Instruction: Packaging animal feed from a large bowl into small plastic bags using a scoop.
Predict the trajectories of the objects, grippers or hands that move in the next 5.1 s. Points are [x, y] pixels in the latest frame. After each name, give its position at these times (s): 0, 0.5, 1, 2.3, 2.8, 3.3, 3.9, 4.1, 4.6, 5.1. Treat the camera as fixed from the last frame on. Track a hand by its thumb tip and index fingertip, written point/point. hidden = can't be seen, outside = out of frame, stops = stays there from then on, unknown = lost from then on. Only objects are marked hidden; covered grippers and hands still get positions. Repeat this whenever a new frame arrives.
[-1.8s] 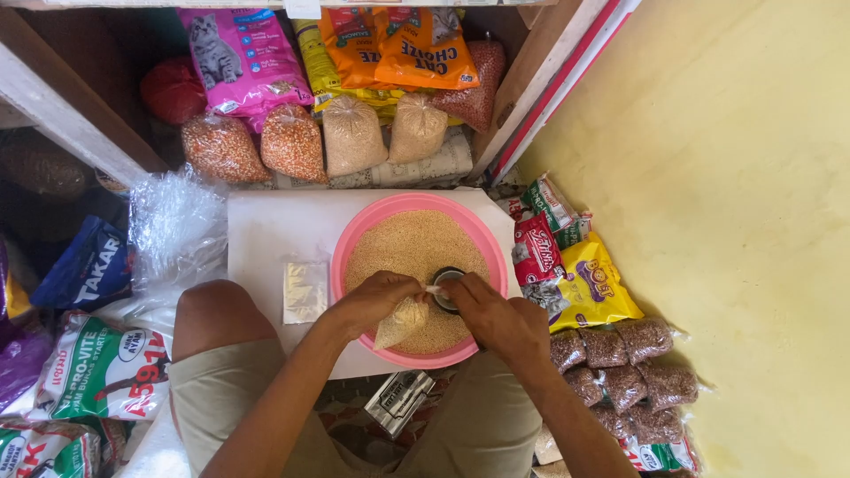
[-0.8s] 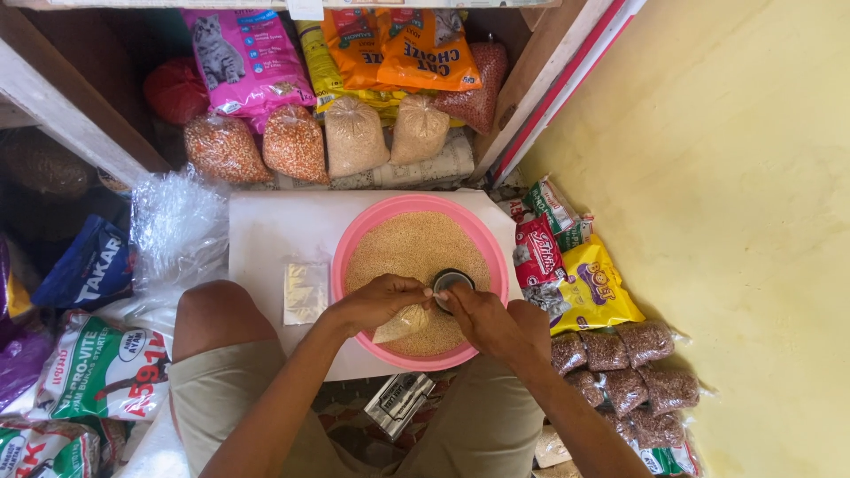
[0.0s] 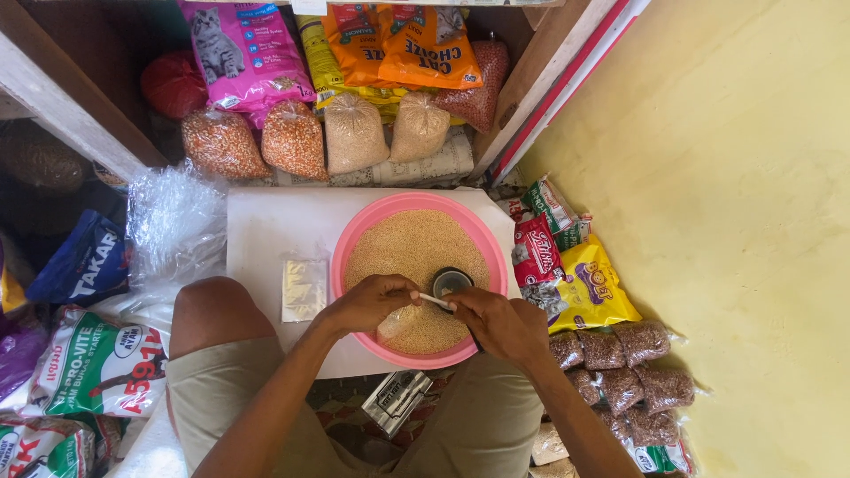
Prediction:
small filled bag of feed: [400, 321] [417, 317] [413, 320] [404, 321] stops
left hand: [415, 298]/[417, 306] [424, 298]/[426, 301] [421, 301]/[416, 307] [415, 299]/[418, 298] [414, 298]/[413, 297] [411, 301]/[413, 295] [408, 297]/[409, 288] [406, 297]/[407, 289] [402, 295]/[404, 294] [397, 295]/[400, 293]
right hand: [463, 308]/[450, 310] [438, 298]/[429, 277] [428, 305]/[424, 300] [433, 296]/[428, 296] [429, 303]/[427, 297] [415, 301]/[413, 298] [411, 295]/[411, 292] [410, 293]/[411, 291] [411, 294]/[409, 299] [403, 294]/[402, 290]

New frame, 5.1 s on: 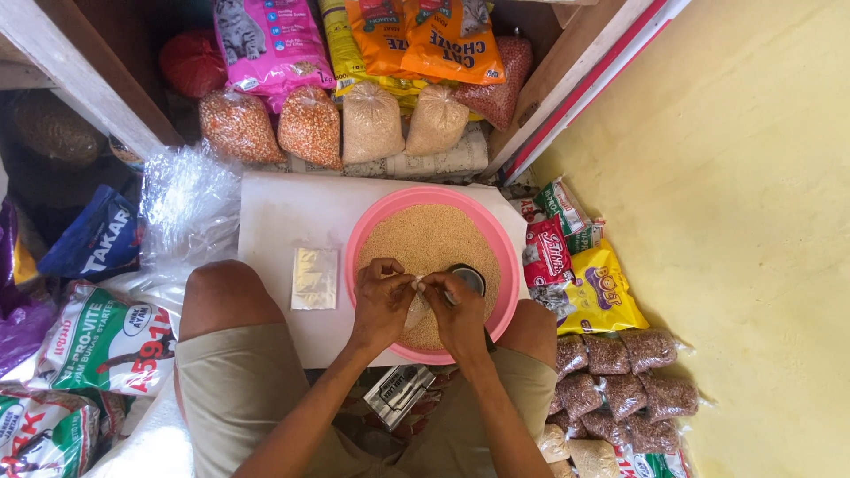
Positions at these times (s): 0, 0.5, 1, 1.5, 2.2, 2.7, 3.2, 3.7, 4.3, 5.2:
small filled bag of feed: [418, 309] [418, 312] [420, 313] [425, 315] [430, 312] [421, 307] [447, 289] [478, 287] [432, 311] [510, 342]
left hand: [413, 288]/[416, 286] [416, 287]/[421, 280] [421, 295]/[423, 288] [428, 293]/[429, 287] [432, 291]/[432, 284] [416, 283]/[421, 279] [410, 276]/[406, 261] [432, 294]/[435, 292] [385, 280]/[392, 281] [79, 412]/[63, 410]
right hand: [420, 288]/[420, 283] [423, 286]/[423, 286] [430, 283]/[429, 285] [429, 284]/[429, 286] [434, 281]/[434, 284] [398, 323]/[420, 273] [425, 295]/[447, 266] [467, 282]/[488, 263] [423, 320]/[439, 284] [506, 348]/[523, 347]

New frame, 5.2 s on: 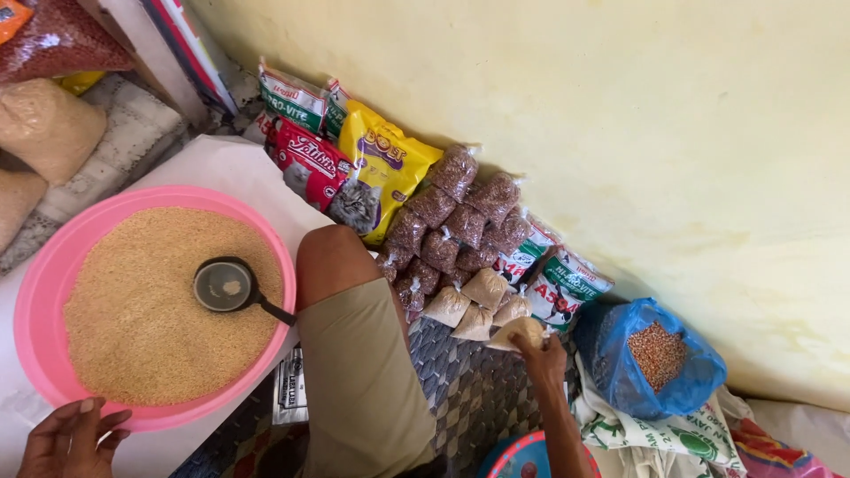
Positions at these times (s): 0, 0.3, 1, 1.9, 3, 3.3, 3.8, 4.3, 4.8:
small filled bag of feed: [518, 333] [548, 292] [573, 335] outside stops
flat stack of small plastic bags: [309, 288] [309, 288] [309, 288] [224, 344] [247, 445] [299, 444] [323, 444] [333, 440] [352, 451]
left hand: [92, 412]/[75, 411] [82, 420]/[70, 422] [131, 401]/[149, 396] [299, 317]/[287, 331] [339, 443]/[346, 416] [352, 452]/[355, 440] [360, 459]/[370, 414] [363, 441]/[374, 429] [368, 455]/[377, 422]
right hand: [515, 338]/[532, 336] [538, 294]/[563, 296] [572, 333]/[594, 342] [466, 404]/[476, 387] [339, 428]/[336, 418] [371, 432]/[376, 433] [380, 436]/[383, 437] [380, 429]/[383, 428] [400, 411]/[395, 414]

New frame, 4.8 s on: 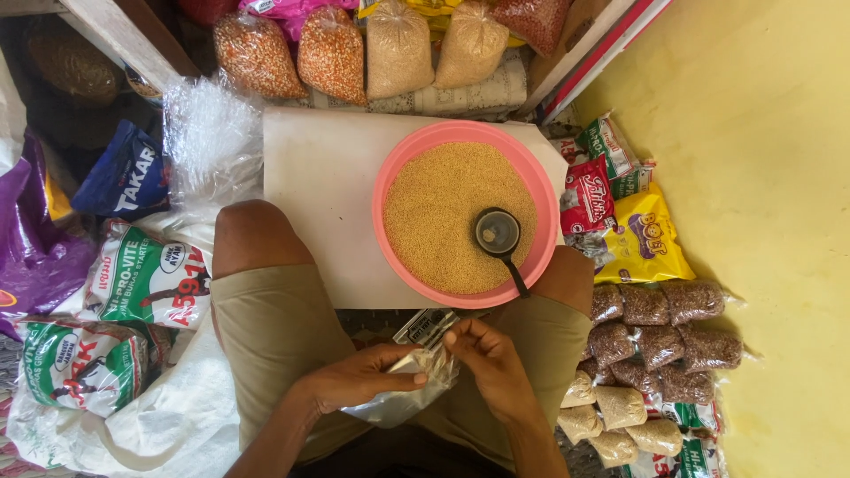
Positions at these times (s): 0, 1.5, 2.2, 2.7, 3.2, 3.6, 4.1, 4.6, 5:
flat stack of small plastic bags: [414, 369] [346, 211] [341, 204] stops
empty clear plastic bag: hidden hidden [441, 311] [440, 341] [446, 328] [444, 325] [438, 327] [440, 315] [443, 318]
left hand: [418, 381]/[420, 354] [344, 191]/[318, 176] [405, 295]/[412, 285] [452, 341]/[452, 338] [448, 322]/[450, 323] [452, 353]/[432, 335] [416, 323]/[424, 326] [412, 315]/[424, 317] [433, 315]/[435, 315]
right hand: [449, 341]/[444, 344] [471, 366]/[470, 336] [483, 330]/[474, 322] [464, 332]/[459, 318] [462, 332]/[464, 337] [446, 351]/[479, 357] [452, 342]/[457, 340] [443, 340]/[445, 334] [468, 318]/[464, 305]

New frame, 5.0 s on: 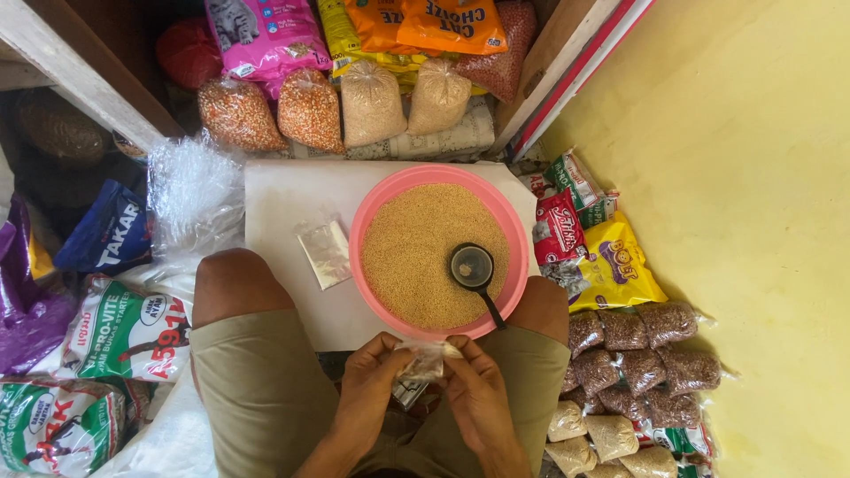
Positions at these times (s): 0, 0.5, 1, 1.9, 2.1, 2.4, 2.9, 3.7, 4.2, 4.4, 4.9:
empty clear plastic bag: [424, 358] [427, 342] [413, 358] [405, 231] [404, 225] [394, 215] [395, 236] [400, 205] stops
black scoop: [471, 268] [471, 268] [471, 268] [471, 268] [471, 268] [471, 268] [471, 268] [470, 259] [470, 257] [470, 260] [480, 228]
small clear measuring cup: [471, 266] [471, 266] [471, 266] [471, 266] [471, 266] [471, 266] [471, 266] [471, 266] [415, 276] [411, 265] [409, 268]
left hand: [413, 356]/[416, 356] [415, 359]/[413, 357] [387, 340]/[390, 343] [394, 240]/[388, 220] [395, 229]/[395, 208] [385, 211]/[387, 203] [385, 243]/[389, 214] [406, 240]/[396, 209] [417, 251]/[423, 250] [400, 245]/[411, 244] [405, 249]/[404, 252]
right hand: [448, 357]/[444, 343] [442, 351]/[455, 342] [434, 360]/[437, 354] [411, 225]/[430, 223] [410, 224]/[421, 216] [406, 228]/[419, 222] [437, 256]/[450, 235] [492, 257]/[493, 255] [472, 272]/[486, 277] [478, 284]/[493, 291] [502, 252]/[509, 247]

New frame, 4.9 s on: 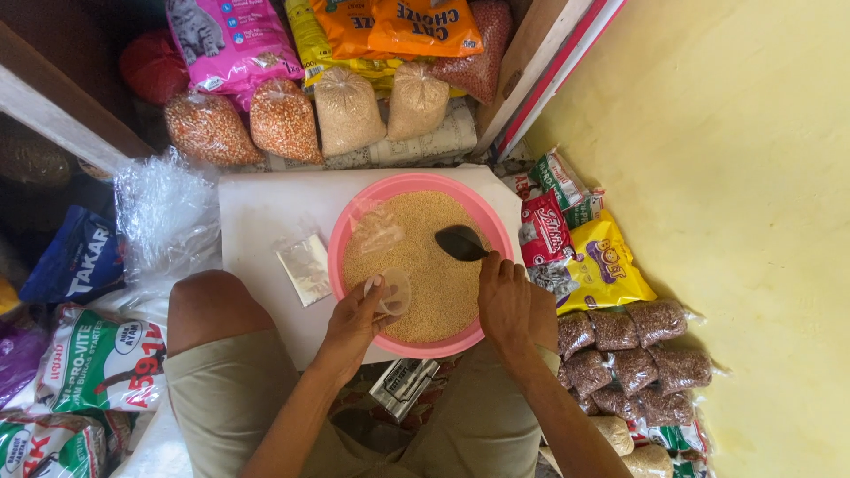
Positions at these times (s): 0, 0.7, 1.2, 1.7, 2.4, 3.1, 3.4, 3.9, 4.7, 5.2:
black scoop: [462, 244] [456, 272] [447, 267] [448, 274] [459, 269] [474, 253] [442, 278] [439, 272] [445, 276] [434, 272]
small clear measuring cup: [390, 292] [404, 289] [431, 280] [401, 286] [427, 281] [432, 280] [426, 285] stops
left hand: [382, 277]/[384, 276] [394, 270]/[405, 281] [408, 261]/[426, 281] [369, 260]/[407, 280] [403, 275]/[417, 286] [411, 275]/[428, 285] [409, 274]/[429, 284] [414, 281]/[433, 287] [412, 278]/[431, 286] [412, 279]/[427, 290]
right hand: [485, 268]/[492, 262] [482, 288]/[491, 298] [473, 293]/[477, 286] [475, 295]/[473, 279] [491, 292]/[489, 284] [495, 287]/[502, 272] [472, 309]/[477, 288] [467, 302]/[471, 287] [474, 307]/[476, 289] [465, 301]/[469, 284]

